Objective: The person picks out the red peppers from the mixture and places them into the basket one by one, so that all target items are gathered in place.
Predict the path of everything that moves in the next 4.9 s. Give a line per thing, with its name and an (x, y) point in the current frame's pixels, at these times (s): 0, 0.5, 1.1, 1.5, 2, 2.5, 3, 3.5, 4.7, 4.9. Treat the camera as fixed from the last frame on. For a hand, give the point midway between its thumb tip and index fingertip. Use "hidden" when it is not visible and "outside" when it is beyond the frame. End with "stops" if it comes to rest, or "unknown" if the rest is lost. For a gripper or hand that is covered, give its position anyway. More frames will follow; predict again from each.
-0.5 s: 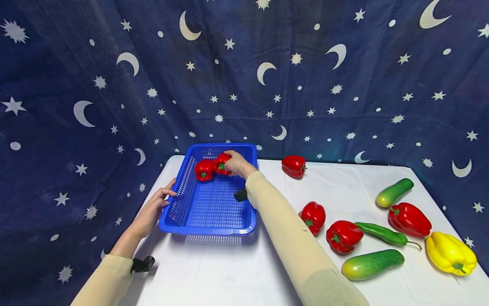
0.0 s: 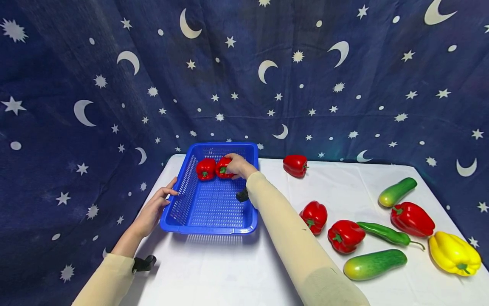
right hand: (227, 165) (226, 165) (227, 164) (230, 161) (235, 155) (265, 156) (290, 166) (305, 185) (319, 213) (319, 214)

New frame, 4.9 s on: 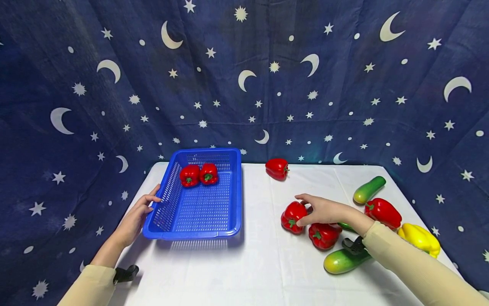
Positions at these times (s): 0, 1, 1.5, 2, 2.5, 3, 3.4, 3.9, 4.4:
large red bell pepper: (294, 218) (294, 217) (293, 211) (293, 206) (293, 205) (293, 205) (292, 205) (289, 201) (288, 201)
right hand: (299, 213) (298, 214) (297, 209) (296, 203) (297, 202) (296, 203) (294, 202) (291, 199) (290, 199)

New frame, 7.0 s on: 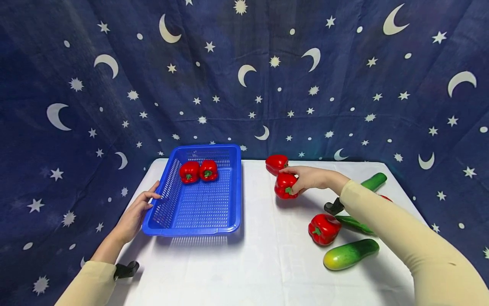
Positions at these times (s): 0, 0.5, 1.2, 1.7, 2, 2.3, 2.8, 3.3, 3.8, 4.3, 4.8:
large red bell pepper: (287, 185) (270, 168) (230, 160) (204, 156) (195, 160) (189, 165) (184, 180) (184, 189) stops
right hand: (288, 184) (272, 166) (232, 157) (206, 155) (197, 157) (190, 164) (184, 179) (184, 187) stops

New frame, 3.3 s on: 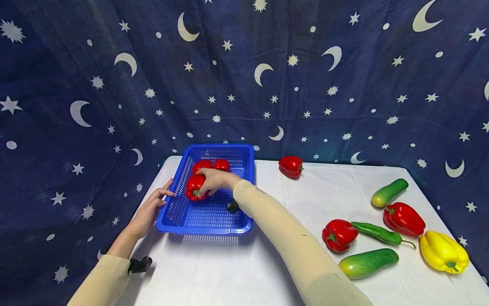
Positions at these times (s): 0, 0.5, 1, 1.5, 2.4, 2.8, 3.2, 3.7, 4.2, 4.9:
right hand: (197, 185) (197, 188) (198, 190) (199, 188) (201, 188) (206, 180) (222, 167) (254, 164) (279, 163) (300, 166)

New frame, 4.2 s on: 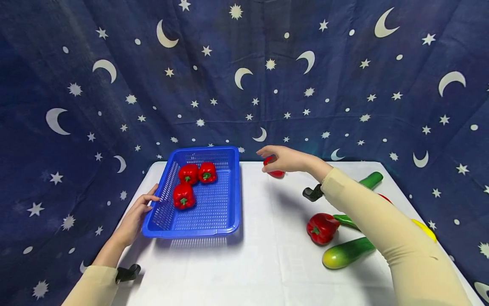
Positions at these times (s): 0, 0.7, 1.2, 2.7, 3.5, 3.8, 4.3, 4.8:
right hand: (261, 162) (281, 164) (285, 164) (281, 159) (281, 163) (278, 164) (276, 166) (274, 167)

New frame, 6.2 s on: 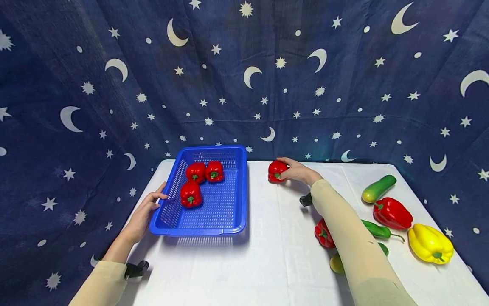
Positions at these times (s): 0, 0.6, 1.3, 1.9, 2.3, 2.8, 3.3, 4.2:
red bell pepper: (278, 172) (278, 172) (279, 171) (277, 159) (265, 157) (246, 161) (223, 160) (208, 174)
right hand: (280, 169) (280, 169) (281, 168) (280, 157) (267, 154) (246, 157) (223, 158) (206, 171)

